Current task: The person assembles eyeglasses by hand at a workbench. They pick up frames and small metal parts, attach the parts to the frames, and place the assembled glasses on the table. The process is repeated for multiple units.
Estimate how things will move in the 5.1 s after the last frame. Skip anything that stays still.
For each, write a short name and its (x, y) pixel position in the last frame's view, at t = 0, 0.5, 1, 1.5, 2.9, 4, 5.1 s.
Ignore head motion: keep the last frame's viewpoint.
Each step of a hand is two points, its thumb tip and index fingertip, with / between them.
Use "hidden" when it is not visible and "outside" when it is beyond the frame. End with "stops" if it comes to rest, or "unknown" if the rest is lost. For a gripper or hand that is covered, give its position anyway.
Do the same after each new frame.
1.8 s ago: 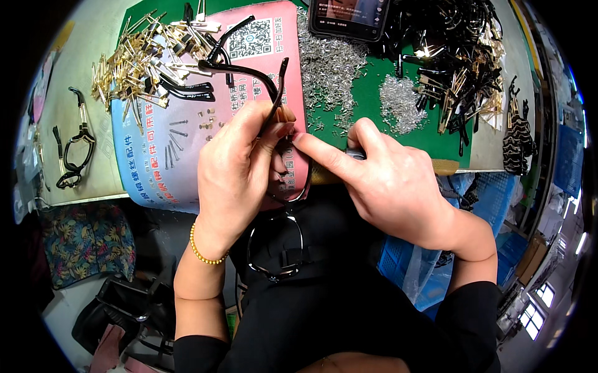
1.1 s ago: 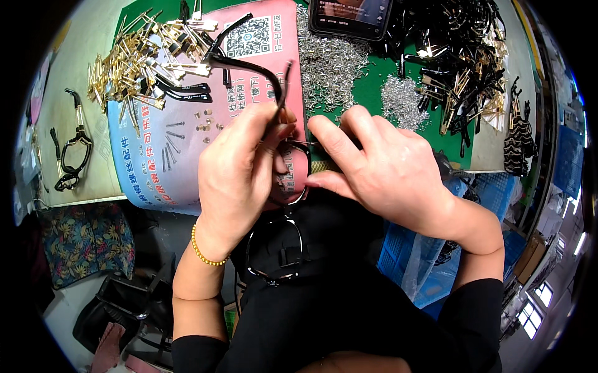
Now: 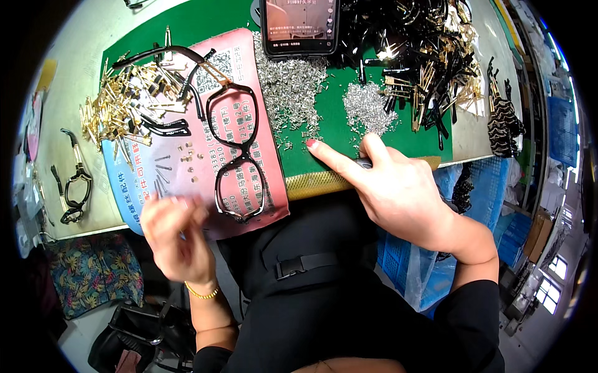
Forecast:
black eyeglass frame: (239, 152) (232, 131) (231, 127) (232, 126) (70, 195) (75, 192) (75, 192)
black and gold temple arm: (176, 50) (152, 37) (140, 42) (137, 42) hidden hidden hidden
black and gold temple arm: (185, 233) (213, 250) (237, 213) (221, 251) hidden hidden hidden
electric screwdriver: (364, 163) (385, 170) (406, 178) (405, 177) hidden (357, 11) (396, 29)
left hand: (205, 208)/(198, 204) (249, 207)/(238, 208) (242, 205)/(239, 197) (242, 202)/(239, 198) (92, 169)/(68, 175) (107, 144)/(105, 145) (208, 160)/(213, 139)
right hand: (366, 175)/(320, 145) (324, 200)/(269, 183) (322, 198)/(267, 181) (311, 199)/(269, 179) (409, 56)/(407, 44) (376, 36)/(378, 27) (412, 50)/(416, 44)

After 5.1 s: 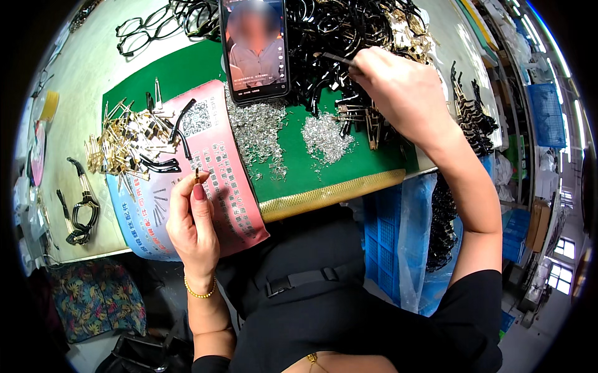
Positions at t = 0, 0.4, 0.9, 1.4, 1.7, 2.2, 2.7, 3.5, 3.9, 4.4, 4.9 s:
electric screwdriver: (344, 62) (315, 69) (344, 56) (366, 207) (379, 180) (350, 187) (366, 173) (332, 189) (353, 232) (230, 147) (181, 123)
gold metal temple piece: (197, 176) (202, 175) (204, 174) (300, 220) (294, 204) (301, 213) (269, 203) (267, 195) (275, 191) (154, 200) hidden
black curved temple tip: hidden hidden hidden (336, 218) (359, 181) (335, 190) (298, 168) (280, 150) (291, 150) (141, 188) (176, 217)
left hand: (198, 190)/(202, 173) (201, 189)/(206, 174) (203, 189)/(207, 175) (304, 217)/(306, 207) (291, 213)/(306, 195) (303, 218)/(313, 215) (279, 208)/(280, 187) (267, 202)/(277, 192) (274, 203)/(275, 184) (172, 205)/(164, 183) (120, 172)/(116, 176)
right hand: (361, 77)/(363, 71) (340, 78)/(332, 69) (353, 68)/(364, 63) (323, 227)/(327, 209) (339, 183)/(344, 180) (316, 197)/(316, 193) (354, 188)/(333, 170) (336, 199)/(306, 178) (313, 211)/(292, 184) (249, 162)/(236, 140) (216, 132)/(198, 118)

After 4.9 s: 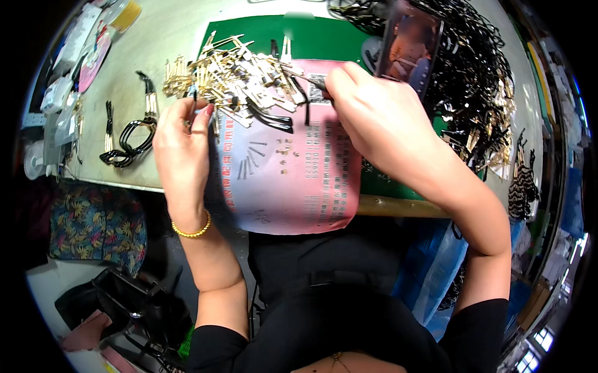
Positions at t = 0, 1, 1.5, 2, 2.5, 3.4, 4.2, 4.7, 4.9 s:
electric screwdriver: (320, 86) (450, 204) (437, 215) (447, 199) (430, 201) (441, 188) (385, 221) (424, 198) (422, 194)
gold metal temple piece: hidden hidden hidden hidden hidden hidden (309, 208) (293, 188) (286, 180)
black curved temple tip: (282, 176) (350, 260) (367, 267) (336, 221) (331, 215) hidden (303, 254) (340, 228) (321, 206)
gold metal temple piece: (194, 95) (395, 211) (391, 217) (386, 192) (375, 185) hidden hidden (366, 174) (348, 162)
black curved temple tip: hidden (444, 189) (415, 209) (393, 151) (390, 149) hidden (266, 144) (379, 157) (339, 128)
black eyeglass frame: hidden hidden hidden hidden hidden hidden (353, 218) (334, 145) (346, 188)
left hand: (208, 105)/(199, 109) (384, 219)/(389, 206) (379, 221)/(384, 214) (386, 198)/(388, 193) (376, 191)/(380, 184) (352, 180)/(359, 164) (319, 174)/(321, 150) (360, 178)/(368, 173) (355, 165)/(362, 162)
right hand: (351, 111)/(343, 90) (429, 190)/(436, 187) (417, 213)/(427, 195) (433, 210)/(422, 188) (425, 210)/(416, 181) (439, 190)/(448, 166) (371, 228)/(373, 223) (415, 209)/(397, 182) (413, 207)/(396, 179)

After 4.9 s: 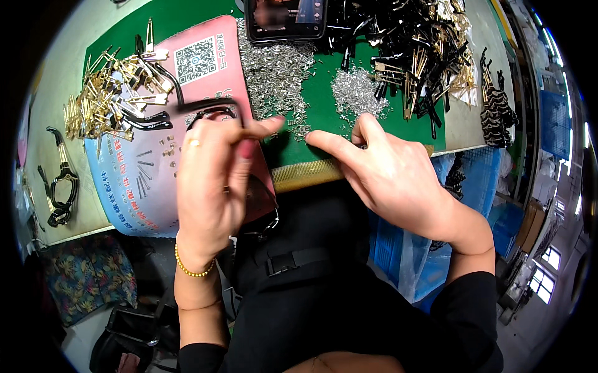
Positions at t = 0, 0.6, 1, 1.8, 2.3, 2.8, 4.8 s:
electric screwdriver: (363, 147) (343, 158) (326, 168) (318, 155) (321, 152) (311, 156) (330, 169)
gold metal temple piece: (172, 188) (150, 170) hidden hidden hidden hidden (256, 247)
black curved temple tip: (222, 203) (123, 145) (215, 131) (237, 125) (250, 121) (250, 125) (244, 302)
gold metal temple piece: (243, 138) (156, 122) hidden hidden hidden hidden (187, 67)
black curved temple tip: (213, 103) (85, 133) (168, 115) (222, 113) (195, 104) (193, 103) (125, 64)
black eyeglass frame: (245, 173) (237, 170) (238, 219) (251, 215) (254, 218) (252, 218) (224, 143)
left hand: (248, 139)/(258, 132) (164, 125)/(166, 106) (224, 142)/(230, 132) (232, 165)/(244, 140) (238, 143)/(239, 139) (234, 144)/(239, 134) (266, 227)/(254, 231)
right hand: (355, 165)/(320, 137) (354, 164)/(315, 136) (332, 185)/(275, 165) (325, 174)/(274, 158) (319, 167)/(268, 145) (316, 163)/(265, 143) (331, 196)/(283, 170)

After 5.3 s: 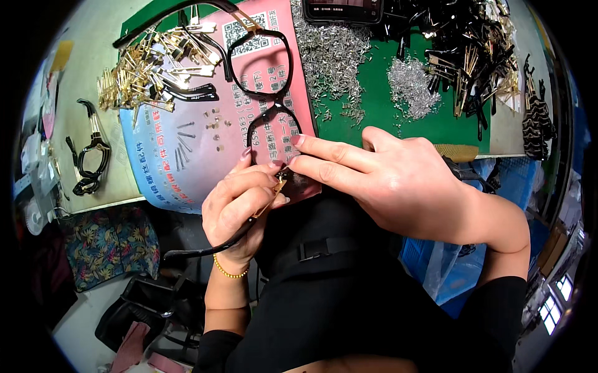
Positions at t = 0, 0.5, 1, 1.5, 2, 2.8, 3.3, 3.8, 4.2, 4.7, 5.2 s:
electric screwdriver: (453, 170) (450, 169) (455, 169) (442, 169) (345, 156) (384, 157) (410, 169) (435, 28) (499, 70) (459, 160) (440, 160)
gold metal temple piece: (271, 194) (279, 181) (276, 194) (275, 198) (164, 305) hidden hidden hidden hidden hidden hidden
black curved temple tip: (215, 249) (225, 254) (236, 260) (234, 261) (69, 270) hidden hidden hidden hidden hidden hidden
gold metal temple piece: (245, 21) (229, 26) (233, 25) (235, 26) (119, 132) hidden hidden hidden hidden hidden hidden
black curved temple tip: (173, 9) (142, 38) (142, 37) (144, 33) (81, 95) hidden hidden hidden hidden hidden hidden
black eyeglass frame: (271, 103) (268, 102) (268, 100) (269, 105) (186, 191) (93, 159) stops
gold metal temple piece: hidden hidden hidden hidden hidden hidden hidden (232, 119) (304, 142) (384, 175) (354, 167)
black curved temple tip: hidden hidden hidden hidden hidden hidden hidden hidden (476, 65) (454, 160) (397, 145)
left hand: (289, 193)/(271, 191) (281, 189)/(277, 186) (286, 189)/(279, 181) (281, 190)/(276, 185) (235, 283)/(205, 264) (103, 97)/(96, 90) (91, 93)/(93, 88) (229, 140)/(235, 118) (282, 172)/(289, 159) (377, 183)/(383, 168) (351, 177)/(354, 162)
right hand: (364, 180)/(307, 159) (361, 184)/(306, 163) (360, 182)/(308, 164) (337, 180)/(310, 157) (335, 173)/(326, 145) (358, 166)/(352, 160) (393, 173)/(387, 159) (451, 53)/(455, 44) (475, 72)/(478, 65) (425, 161)/(425, 155) (424, 171)/(428, 143)

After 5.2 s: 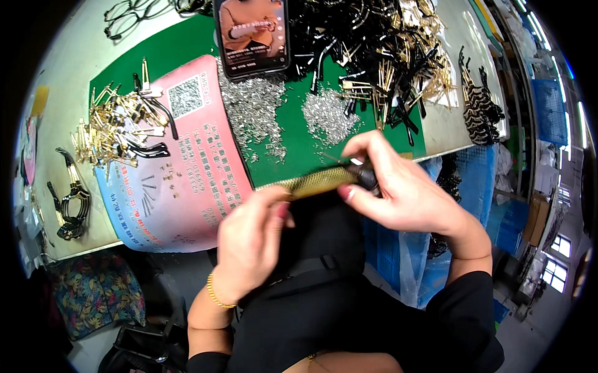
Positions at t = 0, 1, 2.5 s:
electric screwdriver: (364, 175) (363, 148) (162, 91)
gold metal temple piece: (285, 198) (265, 171) hidden
black curved temple tip: (320, 172) (280, 122) hidden
left hand: (284, 207)/(284, 193) (270, 180)/(275, 170) (106, 215)/(115, 199)
right hand: (350, 188)/(350, 162) (356, 165)/(327, 143) (173, 108)/(188, 94)

